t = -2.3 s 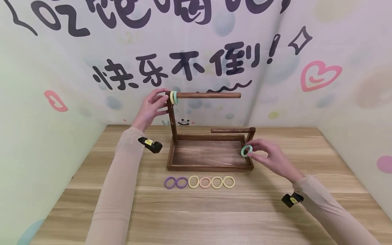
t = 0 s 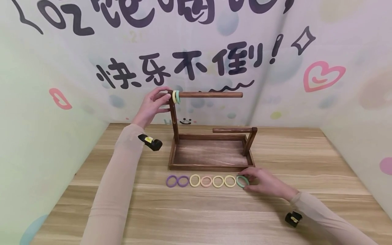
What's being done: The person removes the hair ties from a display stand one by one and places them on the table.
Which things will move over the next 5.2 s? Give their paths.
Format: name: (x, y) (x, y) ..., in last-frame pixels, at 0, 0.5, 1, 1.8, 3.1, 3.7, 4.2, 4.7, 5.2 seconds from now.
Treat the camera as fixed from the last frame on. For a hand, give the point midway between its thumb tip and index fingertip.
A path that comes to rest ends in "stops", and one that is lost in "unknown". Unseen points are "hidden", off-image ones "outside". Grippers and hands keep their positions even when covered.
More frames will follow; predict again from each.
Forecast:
mint green hair tie: (178, 97) (178, 97) (178, 97) (178, 97) (178, 97) (179, 96) (178, 96) (180, 94) (185, 93)
right hand: (241, 182) (241, 173) (235, 153) (208, 122) (180, 95) (178, 96) (177, 95) (179, 93) (184, 93)

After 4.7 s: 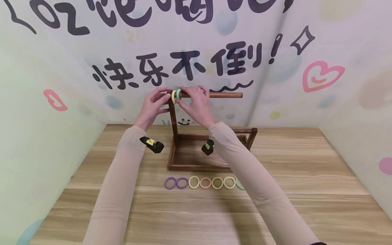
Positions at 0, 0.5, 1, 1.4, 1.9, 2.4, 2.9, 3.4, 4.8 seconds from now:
mint green hair tie: (178, 95) (184, 94) (191, 93) (199, 92) (209, 92) (220, 94) (231, 93) (242, 93) (260, 109)
right hand: (177, 94) (183, 93) (190, 93) (198, 92) (208, 93) (218, 93) (229, 92) (240, 92) (260, 110)

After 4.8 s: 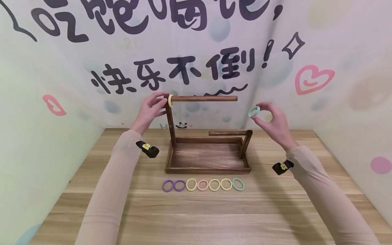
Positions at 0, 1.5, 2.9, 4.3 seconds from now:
mint green hair tie: (254, 112) (262, 151) (250, 181) (249, 184)
right hand: (254, 112) (261, 151) (250, 181) (249, 175)

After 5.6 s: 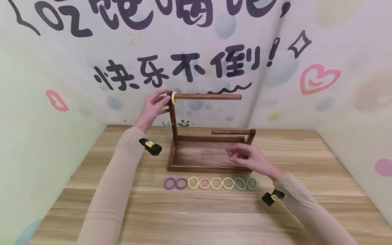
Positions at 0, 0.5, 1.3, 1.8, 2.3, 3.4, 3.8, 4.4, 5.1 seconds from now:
right hand: (228, 156) (221, 145) (212, 123) (203, 112) (193, 105) (176, 96) (174, 95) (173, 95) (177, 94)

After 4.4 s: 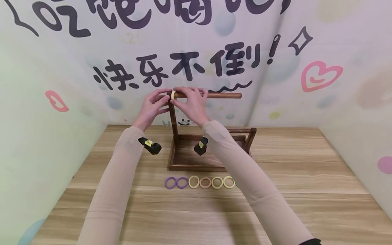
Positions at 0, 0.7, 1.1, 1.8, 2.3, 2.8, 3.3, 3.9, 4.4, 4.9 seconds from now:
pale yellow hair tie: (173, 95) (177, 95) (184, 93) (197, 92) (209, 93) (222, 92) (233, 92) (247, 94) (256, 102) (257, 115)
right hand: (172, 94) (176, 93) (183, 92) (196, 92) (207, 93) (221, 92) (232, 92) (246, 92) (254, 99) (256, 114)

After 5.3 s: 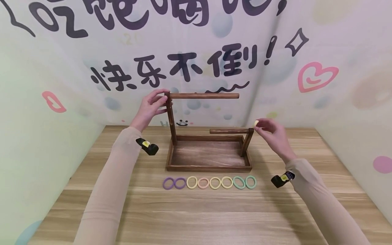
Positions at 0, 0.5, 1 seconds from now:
pale yellow hair tie: (255, 125) (259, 128) (262, 141)
right hand: (255, 125) (262, 127) (265, 138)

